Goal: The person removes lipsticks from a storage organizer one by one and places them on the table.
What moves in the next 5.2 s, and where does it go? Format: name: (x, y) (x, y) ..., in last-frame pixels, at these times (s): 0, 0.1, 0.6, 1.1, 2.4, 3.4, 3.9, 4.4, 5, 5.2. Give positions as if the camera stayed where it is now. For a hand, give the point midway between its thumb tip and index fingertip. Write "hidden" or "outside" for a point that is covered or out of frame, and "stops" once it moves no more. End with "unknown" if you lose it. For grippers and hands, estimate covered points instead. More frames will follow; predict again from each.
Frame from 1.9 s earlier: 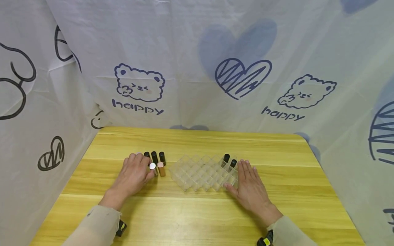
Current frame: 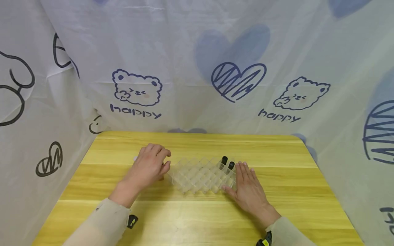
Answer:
left hand: (170, 157) (176, 156) (206, 158) (216, 158) (223, 157) (222, 157) (222, 156) (223, 155) (222, 153) (222, 152)

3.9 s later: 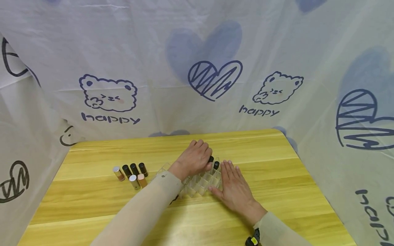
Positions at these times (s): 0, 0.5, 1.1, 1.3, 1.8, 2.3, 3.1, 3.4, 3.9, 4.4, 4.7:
black lipstick: (211, 160) (210, 159) (209, 157) (209, 156) (206, 155) (198, 156) (168, 159) (159, 162) (141, 165) (123, 167) (117, 169)
left hand: (206, 157) (207, 156) (205, 154) (205, 153) (202, 152) (194, 153) (167, 157) (157, 160) (140, 162) (122, 164) (118, 167)

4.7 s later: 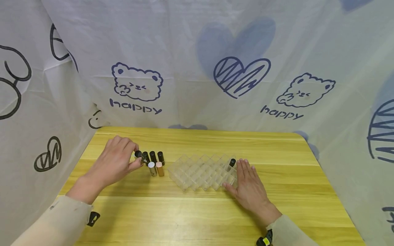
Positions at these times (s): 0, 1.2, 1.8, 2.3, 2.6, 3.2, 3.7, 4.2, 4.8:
black lipstick: (140, 156) (143, 168) stops
left hand: (140, 154) (143, 164) (144, 164) (144, 163) (144, 163) (143, 164) (153, 156) (180, 150) (204, 151)

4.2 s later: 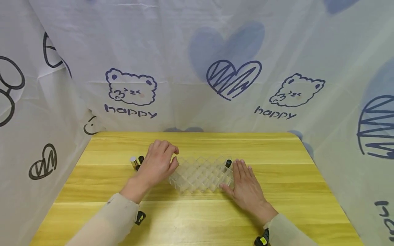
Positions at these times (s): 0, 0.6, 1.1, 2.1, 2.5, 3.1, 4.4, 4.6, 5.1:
black lipstick with gold band: (228, 165) (228, 165) (228, 165) (228, 163) (228, 163) (229, 161) (226, 155) (223, 154) (211, 152)
left hand: (176, 153) (200, 153) (213, 153) (226, 159) (226, 160) (226, 159) (223, 152) (220, 151) (209, 150)

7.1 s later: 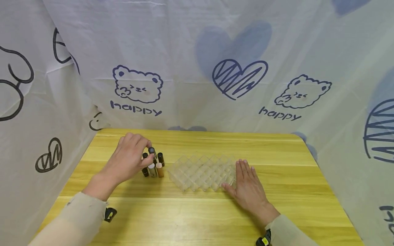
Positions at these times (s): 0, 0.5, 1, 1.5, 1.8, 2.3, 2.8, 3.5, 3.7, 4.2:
black lipstick with gold band: (152, 152) (138, 154) (132, 161) (132, 166) (134, 168) (136, 169) (136, 168) (136, 169) (136, 169) hidden
left hand: (151, 151) (138, 153) (132, 158) (133, 163) stops

